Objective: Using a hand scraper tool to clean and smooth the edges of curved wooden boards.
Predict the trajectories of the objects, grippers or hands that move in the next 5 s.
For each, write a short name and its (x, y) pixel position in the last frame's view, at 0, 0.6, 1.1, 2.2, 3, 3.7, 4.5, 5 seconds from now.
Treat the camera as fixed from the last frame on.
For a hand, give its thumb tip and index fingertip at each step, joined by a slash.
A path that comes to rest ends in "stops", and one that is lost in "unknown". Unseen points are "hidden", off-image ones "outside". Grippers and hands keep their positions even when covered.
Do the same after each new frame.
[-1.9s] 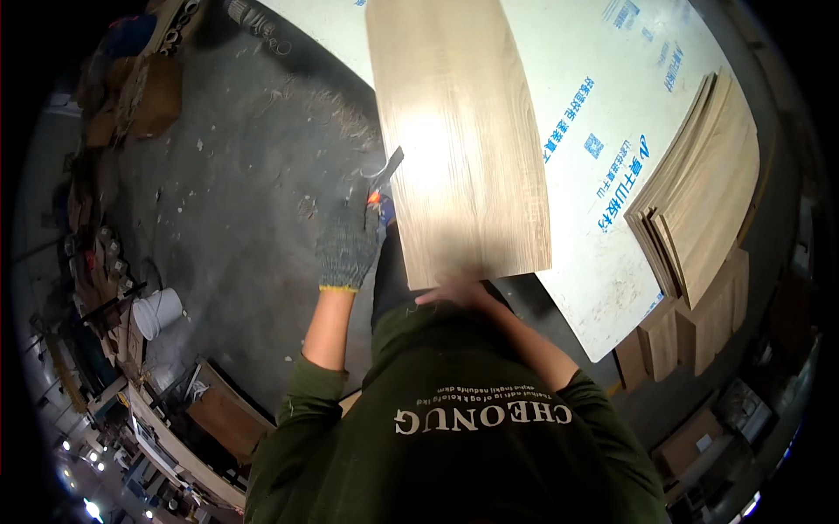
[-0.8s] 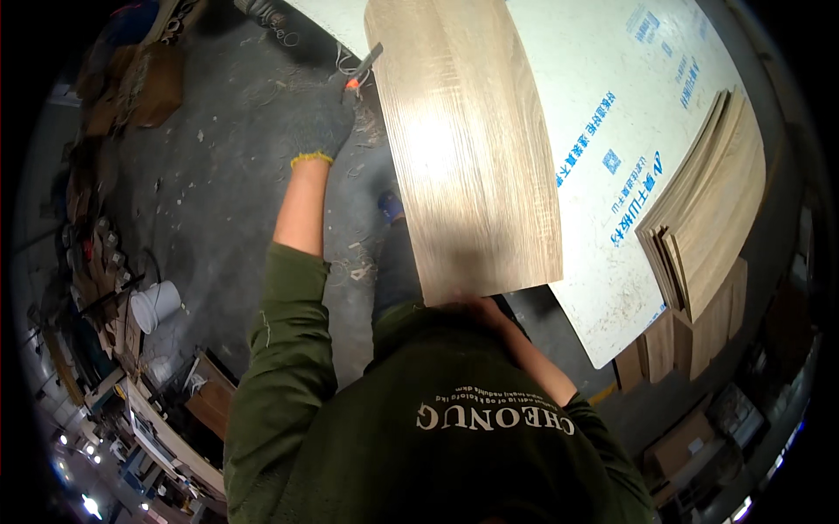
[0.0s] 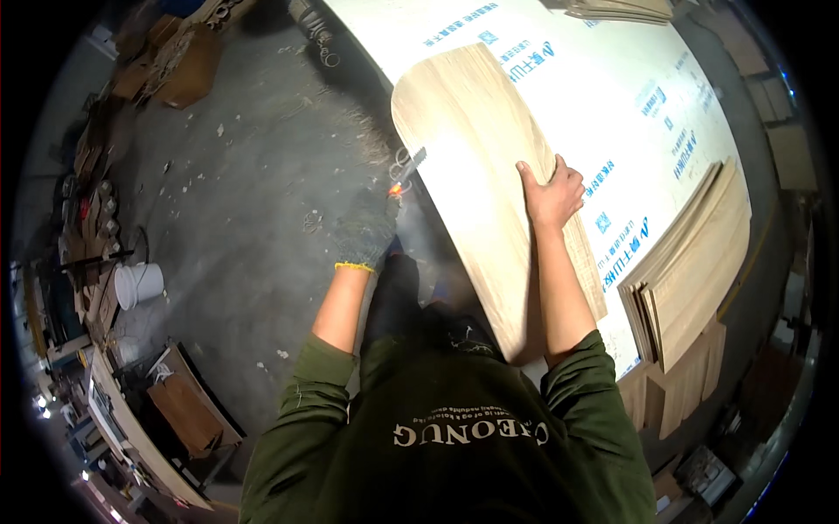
orange and black scraper knife: (397, 189) (379, 166) (362, 132) (314, 148) (302, 124) (319, 84) (326, 31) (308, 193)
wooden board with rounded corner: (482, 183) (470, 182) (471, 179) (437, 149) (421, 131) (423, 128) (426, 122) (436, 131)
left hand: (398, 197)/(384, 179) (379, 174)/(364, 159) (362, 135)/(351, 126) (312, 158)/(304, 139) (294, 132)/(291, 118) (311, 88)/(316, 76) (323, 34)/(320, 28) (311, 194)/(307, 194)
right hand: (519, 167)/(562, 159) (507, 160)/(547, 151) (508, 162)/(546, 153) (433, 107)/(463, 87) (399, 77)/(421, 63) (398, 78)/(418, 64) (393, 81)/(412, 63) (400, 83)/(417, 64)

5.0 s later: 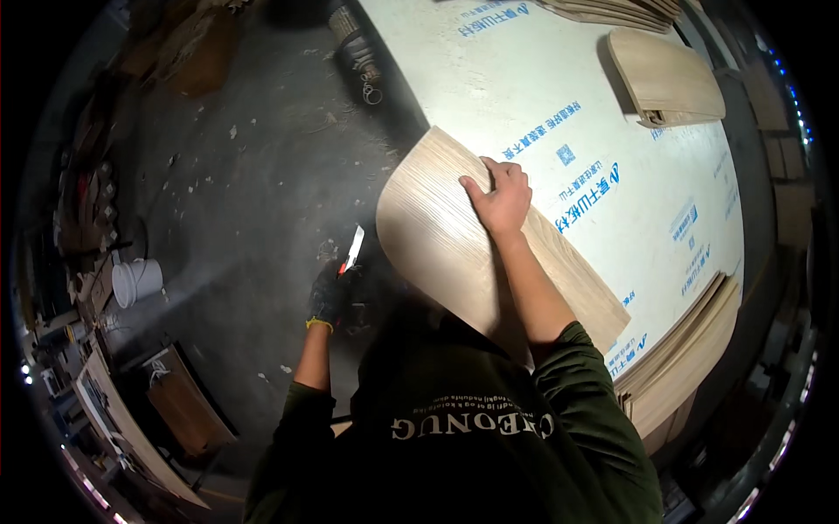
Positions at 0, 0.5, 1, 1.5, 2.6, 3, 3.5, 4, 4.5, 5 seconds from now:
orange and black scraper knife: (345, 266) (379, 258) (390, 214) (396, 221) (398, 276) (369, 239) (371, 271) (397, 232) (419, 278) (394, 250)
wooden board with rounded corner: (492, 249) (508, 292) (510, 298) (510, 296) (522, 274) (522, 269) (520, 254) (517, 240) stops
left hand: (350, 270)/(343, 264) (389, 261)/(383, 260) (400, 203)/(399, 198) (423, 225)/(437, 205) (406, 269)/(417, 244) (414, 234)/(430, 213) (394, 252)/(399, 234) (409, 206)/(417, 187) (458, 280)/(461, 270) (432, 236)/(421, 239)
right hand: (463, 184)/(483, 163) (480, 234)/(493, 219) (481, 235)/(494, 221) (481, 230)/(497, 218) (510, 200)/(515, 188) (540, 257)/(567, 231) unknown

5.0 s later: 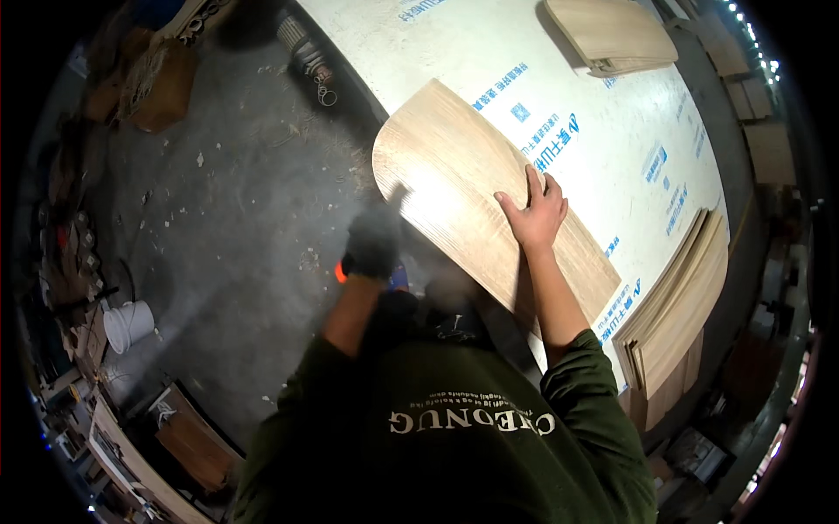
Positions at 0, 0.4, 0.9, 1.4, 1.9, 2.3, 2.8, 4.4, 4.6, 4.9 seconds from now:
orange and black scraper knife: (367, 236) (364, 264) (395, 258) (427, 252) (452, 303) (470, 340) (440, 364) (463, 411) (444, 333) (455, 347)
wooden board with rounded corner: (488, 203) (472, 223) (496, 208) (483, 208) (490, 208) (481, 211) (495, 205) stops
left hand: (402, 215)/(392, 221) (385, 219)/(384, 209) (407, 149)/(412, 125) (433, 232)/(440, 210) (449, 280)/(456, 255) (481, 328)/(492, 311) (462, 346)/(474, 330) (503, 392)/(500, 388) (453, 323)/(454, 307) (423, 207)/(424, 182)
right hand: (499, 198)/(531, 169) (546, 232)/(578, 222) (548, 313)/(581, 288) (544, 307)/(575, 280) (539, 327)/(561, 292) (540, 319)/(560, 289) (543, 317)/(562, 288) stops

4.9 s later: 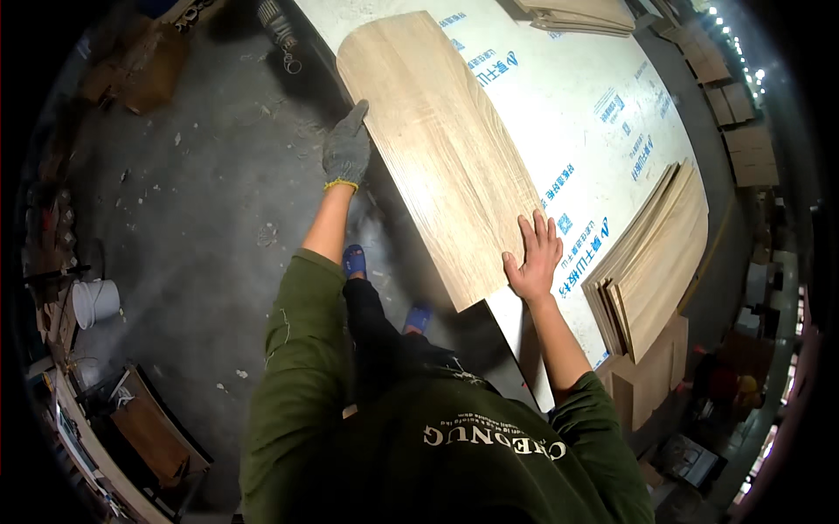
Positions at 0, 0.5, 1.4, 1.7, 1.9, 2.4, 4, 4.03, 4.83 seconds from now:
orange and black scraper knife: (394, 284) (417, 318) (271, 314) (242, 314) (237, 297) (333, 160) hidden hidden (381, 100)
wooden board with rounded corner: (443, 151) (443, 151) (443, 151) (443, 151) (443, 151) (436, 151) (650, 242) (654, 268) (664, 262)
left hand: (361, 126)/(363, 105) (447, 320)/(440, 304) (280, 263)/(280, 253) (241, 271)/(243, 268) (244, 251)/(246, 240) (353, 116)/(354, 115) (608, 263)/(613, 238) (611, 272)/(617, 247) (403, 56)/(402, 61)
right hand: (506, 256)/(523, 220) (498, 249)/(521, 212) (352, 151)/(360, 105) (357, 60)/(389, 32) (427, 61)/(467, 49) (431, 268)/(470, 231) (635, 314)/(635, 325) (637, 323)/(635, 332) (518, 47)/(504, 46)

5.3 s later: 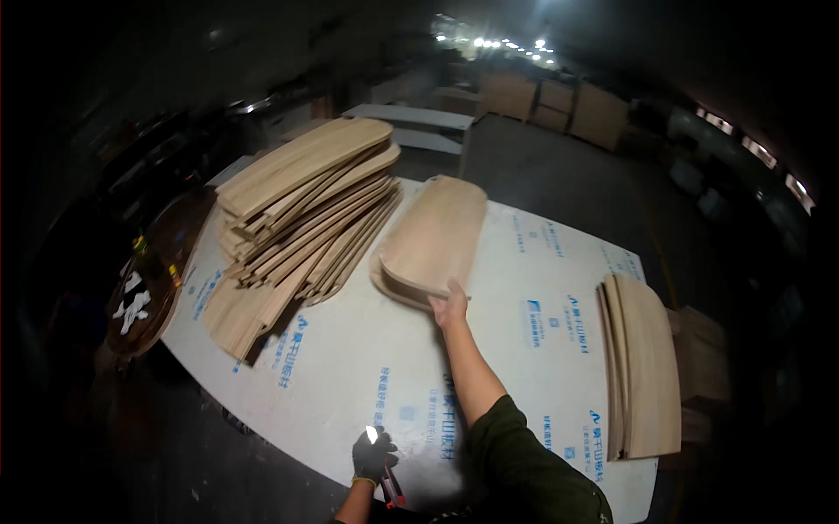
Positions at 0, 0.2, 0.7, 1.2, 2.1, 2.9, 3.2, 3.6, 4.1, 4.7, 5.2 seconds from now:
orange and black scraper knife: (385, 474) (387, 472) (383, 467) (408, 519) outside outside outside outside outside outside outside
wooden board with rounded corner: (434, 233) (465, 235) (552, 360) (539, 409) (516, 466) (513, 470) stops
left hand: (387, 435)/(385, 433) (392, 434)/(387, 429) (386, 431)/(386, 430) outside/(436, 519) outside outside outside outside outside outside outside
right hand: (453, 278)/(452, 280) (498, 282)/(496, 274) (573, 445)/(575, 424) (554, 485)/(541, 479) outside (517, 471)/(511, 454) (517, 465)/(513, 445) (517, 465)/(512, 446) (516, 466)/(512, 446) (521, 493)/(514, 492) outside

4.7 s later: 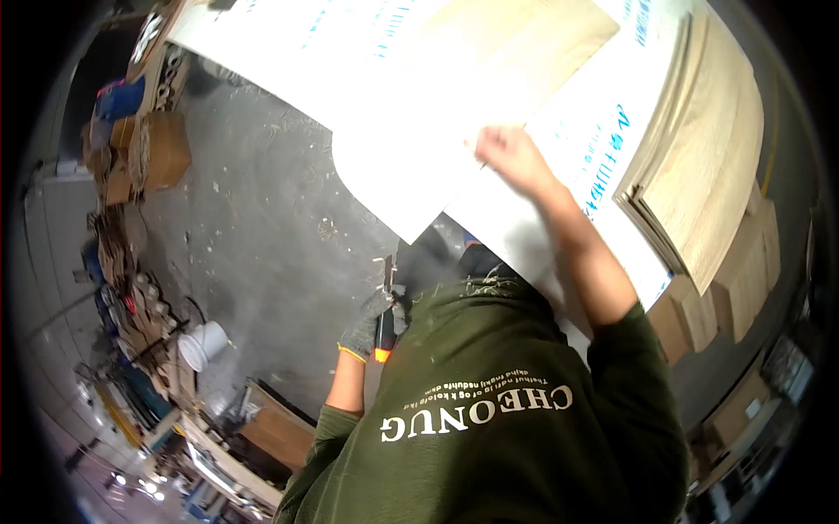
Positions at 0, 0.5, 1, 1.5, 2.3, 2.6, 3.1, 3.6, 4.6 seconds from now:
orange and black scraper knife: (387, 301) (382, 315) (355, 282) (357, 245) (349, 250) (333, 229) (300, 183) (325, 242) (310, 186)
wooden board with rounded corner: (452, 92) (452, 92) (421, 89) (405, 88) (400, 91) (400, 90) (402, 88) (397, 110) (390, 114)
left hand: (392, 296)/(400, 287) (373, 310)/(393, 298) (361, 284)/(367, 284) (364, 254)/(340, 241) (355, 256)/(330, 245) (341, 239)/(317, 227) (301, 190)/(288, 182) (328, 247)/(312, 234) (304, 203)/(295, 185)
right hand: (472, 152)/(470, 153) (433, 271)/(423, 252) (366, 211)/(366, 209) (358, 177)/(342, 193) (351, 186)/(343, 195) (353, 189)/(345, 195) (357, 194)/(349, 199) (414, 236)/(411, 238) (416, 252)/(413, 245)

